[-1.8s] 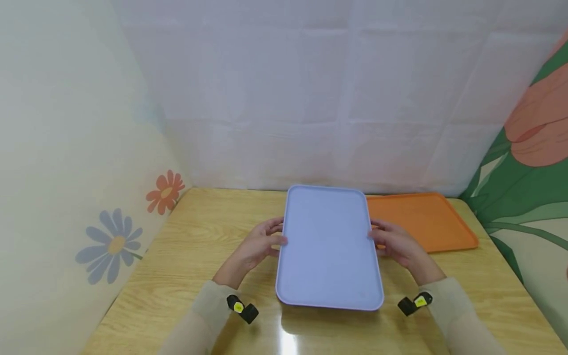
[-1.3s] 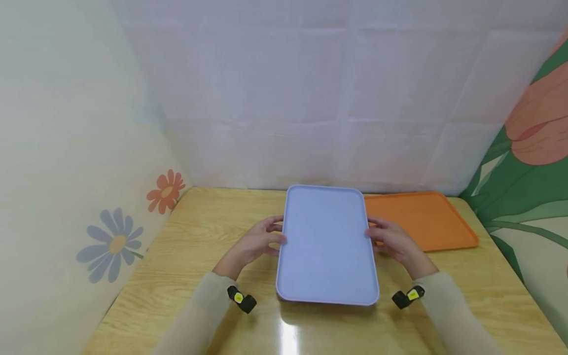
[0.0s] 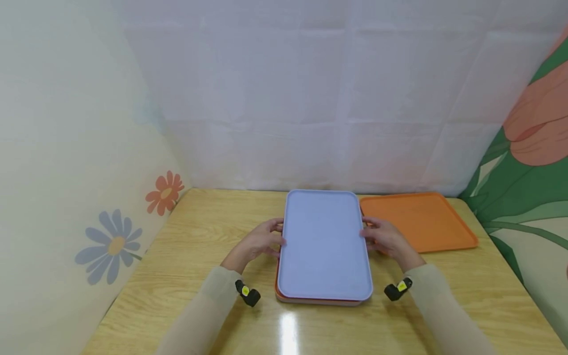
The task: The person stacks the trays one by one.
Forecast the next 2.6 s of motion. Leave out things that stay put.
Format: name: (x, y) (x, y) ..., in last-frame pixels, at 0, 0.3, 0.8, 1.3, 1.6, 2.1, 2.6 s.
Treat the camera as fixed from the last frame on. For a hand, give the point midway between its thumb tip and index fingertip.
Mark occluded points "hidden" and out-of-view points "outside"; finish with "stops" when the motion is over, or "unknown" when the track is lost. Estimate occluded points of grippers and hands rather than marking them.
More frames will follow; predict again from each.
right hand: (340, 224) (338, 224) (337, 226) (336, 229) (336, 231) (337, 231) (366, 222)

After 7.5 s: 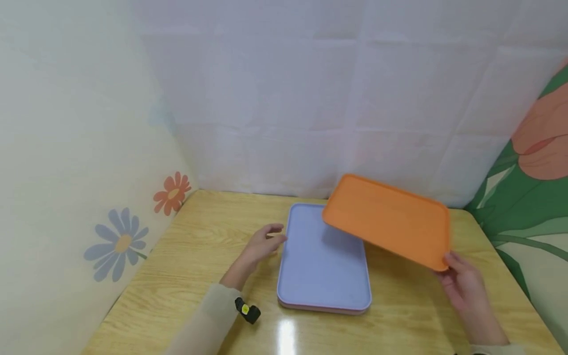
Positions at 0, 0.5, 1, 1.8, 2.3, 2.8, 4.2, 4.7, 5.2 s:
orange plastic tray: (390, 220) (370, 218) (352, 218) (333, 217) (329, 219) (332, 237) (330, 247) stops
left hand: (267, 230) (275, 227) (280, 228) (282, 225) (272, 223) (269, 225) stops
right hand: (423, 248) (396, 248) (373, 248) (348, 252) (348, 250) (360, 240) (348, 237) (345, 240) (344, 241)

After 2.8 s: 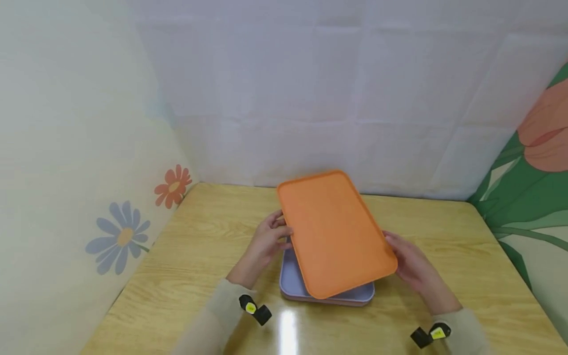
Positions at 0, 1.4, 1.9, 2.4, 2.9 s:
orange plastic tray: (335, 231) (332, 241) (329, 243) (329, 243) hidden
right hand: (362, 234) (350, 231) (347, 234) (346, 235) unknown

